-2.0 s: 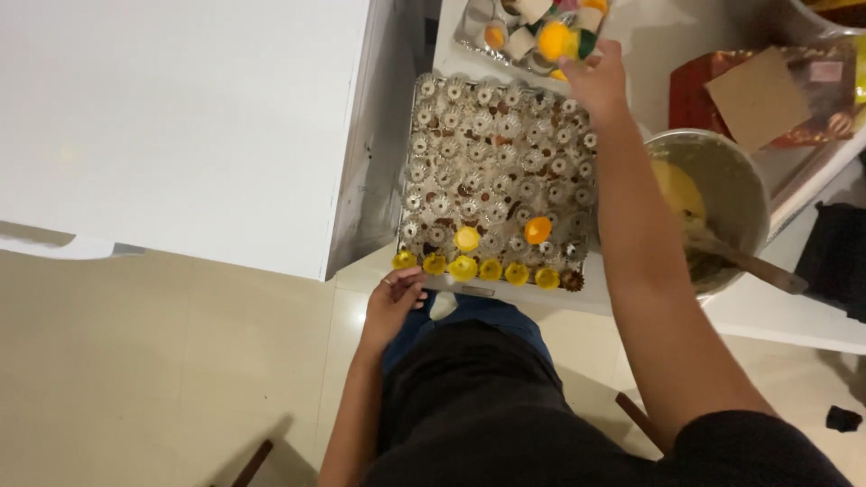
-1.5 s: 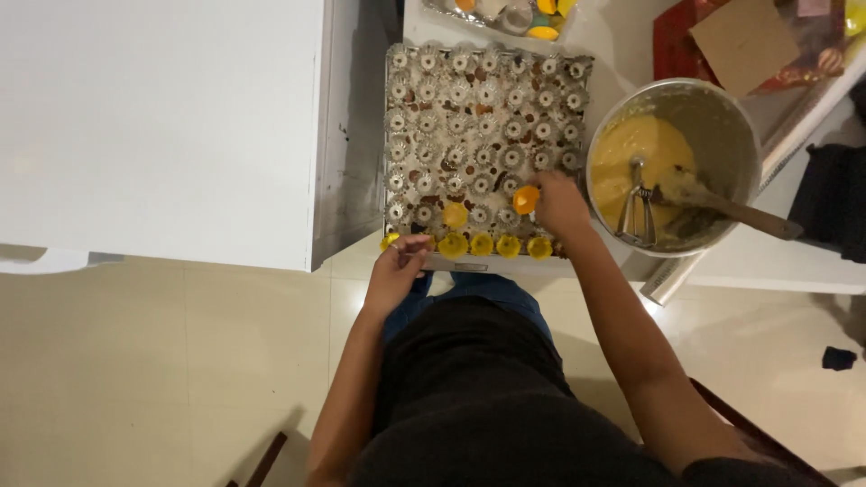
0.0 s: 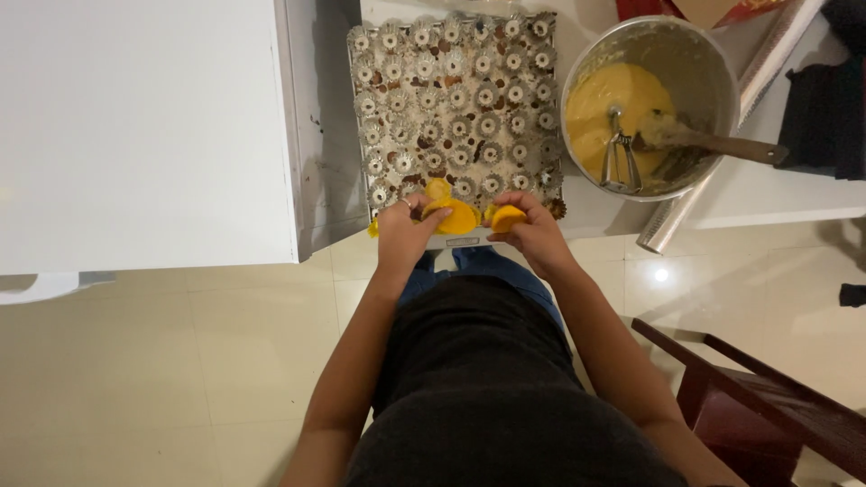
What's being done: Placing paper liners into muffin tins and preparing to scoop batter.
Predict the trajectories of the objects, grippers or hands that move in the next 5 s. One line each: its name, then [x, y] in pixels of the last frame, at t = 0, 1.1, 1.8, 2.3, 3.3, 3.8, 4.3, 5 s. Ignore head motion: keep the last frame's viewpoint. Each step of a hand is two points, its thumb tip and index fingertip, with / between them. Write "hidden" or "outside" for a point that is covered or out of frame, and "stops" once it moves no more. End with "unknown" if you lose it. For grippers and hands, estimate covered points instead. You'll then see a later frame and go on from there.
stack of orange paper liners: [507, 218] [489, 226] [487, 222] [488, 225] [485, 226] [484, 225] [481, 221] [503, 201]
yellow paper liner: [451, 216] [376, 198] [363, 193] [377, 198] stops
left hand: [448, 210]/[433, 209] [375, 199]/[368, 180] [359, 195]/[357, 184] [373, 202]/[354, 179] [381, 197]/[363, 182] [378, 195]/[361, 180] [462, 226]/[449, 204] [400, 207]/[400, 199]
right hand: [507, 227]/[497, 201] [478, 229]/[487, 223] [476, 226]/[485, 219] [477, 227]/[485, 222] [475, 228]/[484, 222] [474, 227]/[485, 220] [469, 219]/[477, 217] [492, 195]/[497, 193]

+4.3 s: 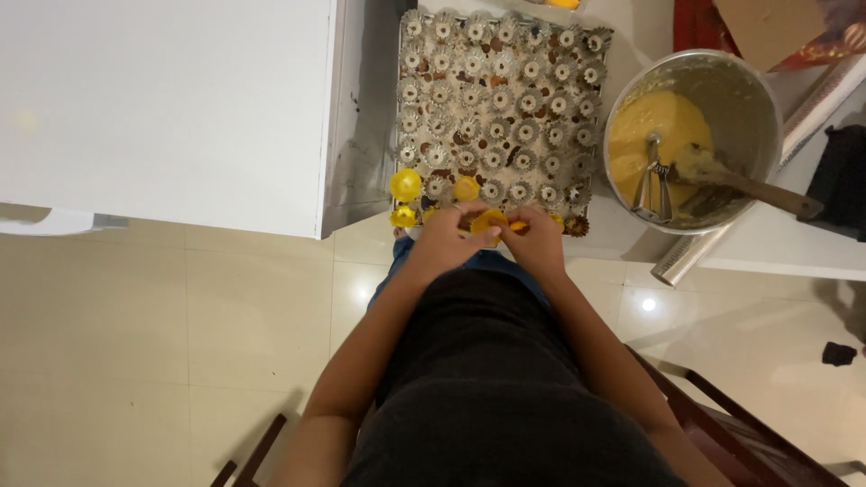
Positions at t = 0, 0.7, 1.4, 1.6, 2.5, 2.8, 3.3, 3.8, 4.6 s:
stack of orange paper liners: [517, 226] [539, 208] [507, 179] [505, 179] [523, 181] hidden hidden hidden [498, 217]
yellow paper liner: hidden [512, 210] [491, 189] stops
yellow paper liner: hidden [432, 205] [417, 218] [419, 218] [427, 216] [430, 218] [433, 223] [436, 224] [453, 218]
left hand: [490, 227]/[480, 203] [429, 198]/[430, 189] [414, 209]/[406, 202] [417, 209]/[409, 202] [426, 207]/[418, 200] [429, 209]/[422, 202] [431, 216]/[424, 207] [434, 217]/[429, 208] [453, 211]/[445, 205]
right hand: [496, 221]/[504, 220] [522, 201]/[526, 200] [493, 184]/[504, 178] [492, 185]/[502, 179] [505, 175]/[512, 174] [503, 231]/[500, 193] [496, 230]/[497, 192] [499, 234]/[497, 195] [468, 225]/[478, 205]

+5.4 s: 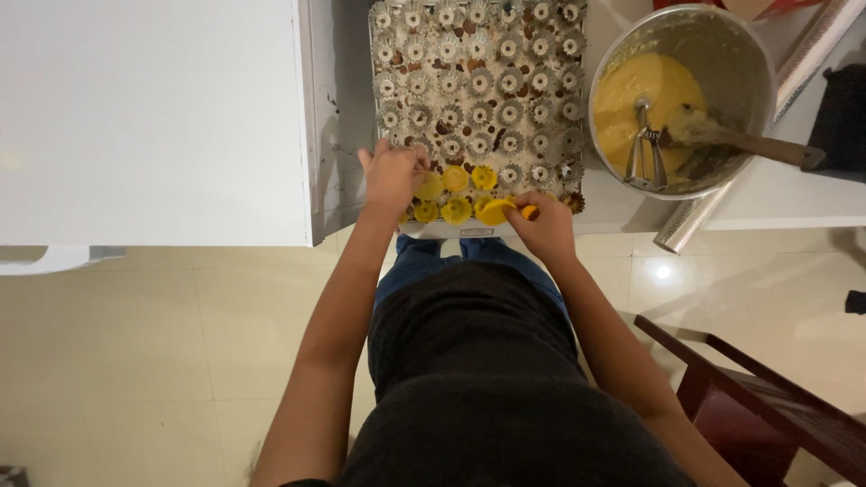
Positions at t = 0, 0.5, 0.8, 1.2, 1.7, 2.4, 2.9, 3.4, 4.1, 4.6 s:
left hand: [425, 177]/[425, 168] [417, 172]/[424, 157] [419, 182]/[419, 158] [409, 185]/[411, 183] [410, 190]/[408, 189] [415, 201]/[412, 195] [418, 205]/[415, 197] [408, 193]/[416, 183] [415, 203]/[412, 199] [413, 201]/[410, 182]

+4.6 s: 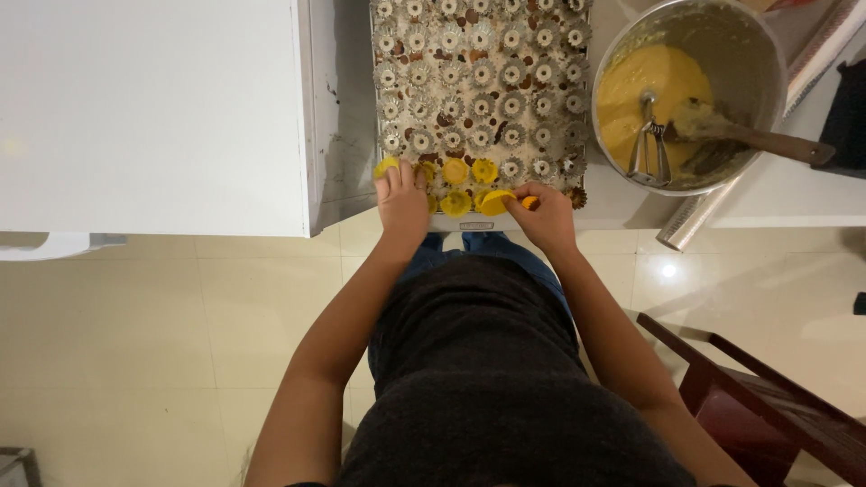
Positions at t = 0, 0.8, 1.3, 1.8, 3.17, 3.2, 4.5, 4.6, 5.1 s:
stack of orange paper liners: [528, 202] [529, 200] [529, 201] [530, 200] [570, 171] [567, 169] [556, 164] stops
yellow paper liner: [497, 202] [496, 201] [496, 202] [499, 201] [540, 170] stops
left hand: [418, 195]/[415, 175] [416, 194]/[413, 166] [421, 195]/[418, 186] [416, 193]/[420, 178] [493, 163]/[492, 163] [496, 162]/[494, 162] [492, 183]/[491, 181] stops
right hand: [506, 200]/[515, 199] [507, 199]/[515, 197] [506, 199]/[513, 196] [509, 198]/[516, 197] [557, 171]/[564, 166] [556, 170]/[562, 166] [538, 168]/[557, 164] stops

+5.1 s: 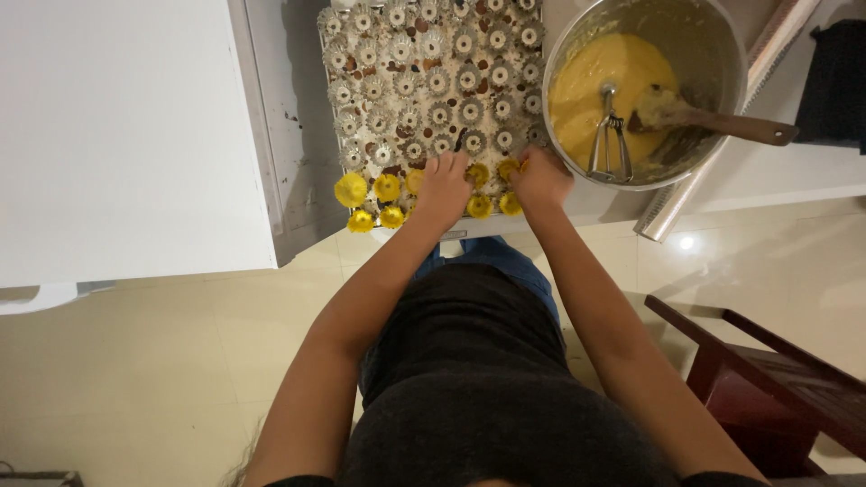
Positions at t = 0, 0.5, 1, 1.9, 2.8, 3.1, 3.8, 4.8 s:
stack of orange paper liners: [522, 165] [521, 163] [521, 164] [520, 198] [497, 207] [496, 203] [456, 205] [436, 215]
left hand: [459, 193]/[457, 188] [458, 192]/[455, 189] [462, 188]/[462, 181] [500, 207]/[497, 181] [484, 208]/[483, 192] [484, 205]/[488, 185] [451, 204]/[464, 189] [434, 213]/[445, 196]
right hand: [512, 174]/[523, 160] [508, 173]/[522, 161] [506, 171]/[521, 159] [521, 197]/[527, 182] [513, 199]/[512, 194] [516, 199]/[524, 190] [553, 173]/[565, 174] [540, 160]/[561, 169]

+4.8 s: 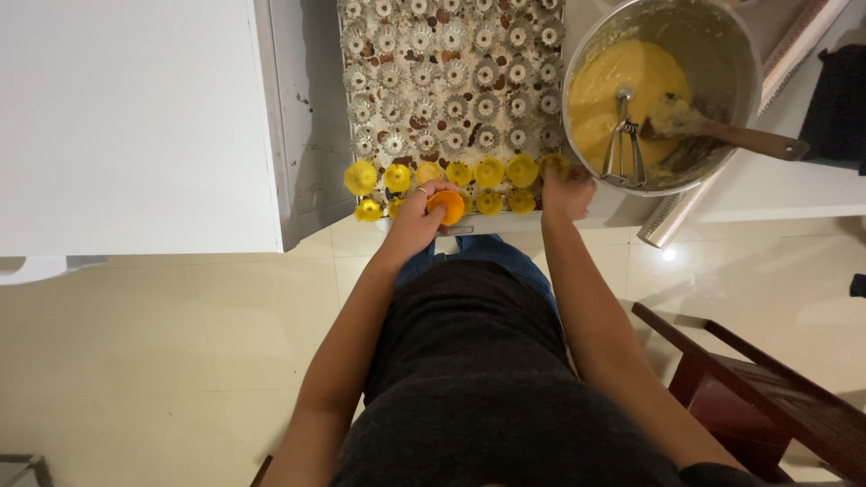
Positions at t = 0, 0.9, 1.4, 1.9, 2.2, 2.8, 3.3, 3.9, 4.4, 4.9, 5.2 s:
stack of orange paper liners: [445, 207] [460, 180] [479, 97] [474, 91] stops
metal batter scoop: [624, 137] [624, 137] [624, 137] [622, 133] [621, 131] [640, 107] [668, 123] [621, 128] [620, 153] [660, 181] [650, 199]
left hand: [444, 204]/[456, 189] [457, 192]/[460, 171] [360, 212]/[361, 193] [370, 214]/[376, 195] [390, 197]/[400, 184] [409, 195]/[418, 183] [504, 194]/[512, 181] [472, 218]/[475, 201] [481, 214]/[485, 196] [488, 210]/[492, 195] [458, 213]/[463, 195]
right hand: [549, 159]/[569, 170] [465, 182]/[467, 168] [474, 87]/[491, 88] [564, 114]/[613, 89] [596, 165]/[662, 144] [629, 132]/[653, 125] [693, 122]/[680, 154] [634, 140]/[645, 175] [641, 148]/[626, 172] [689, 200]/[636, 205] [681, 215]/[628, 222]

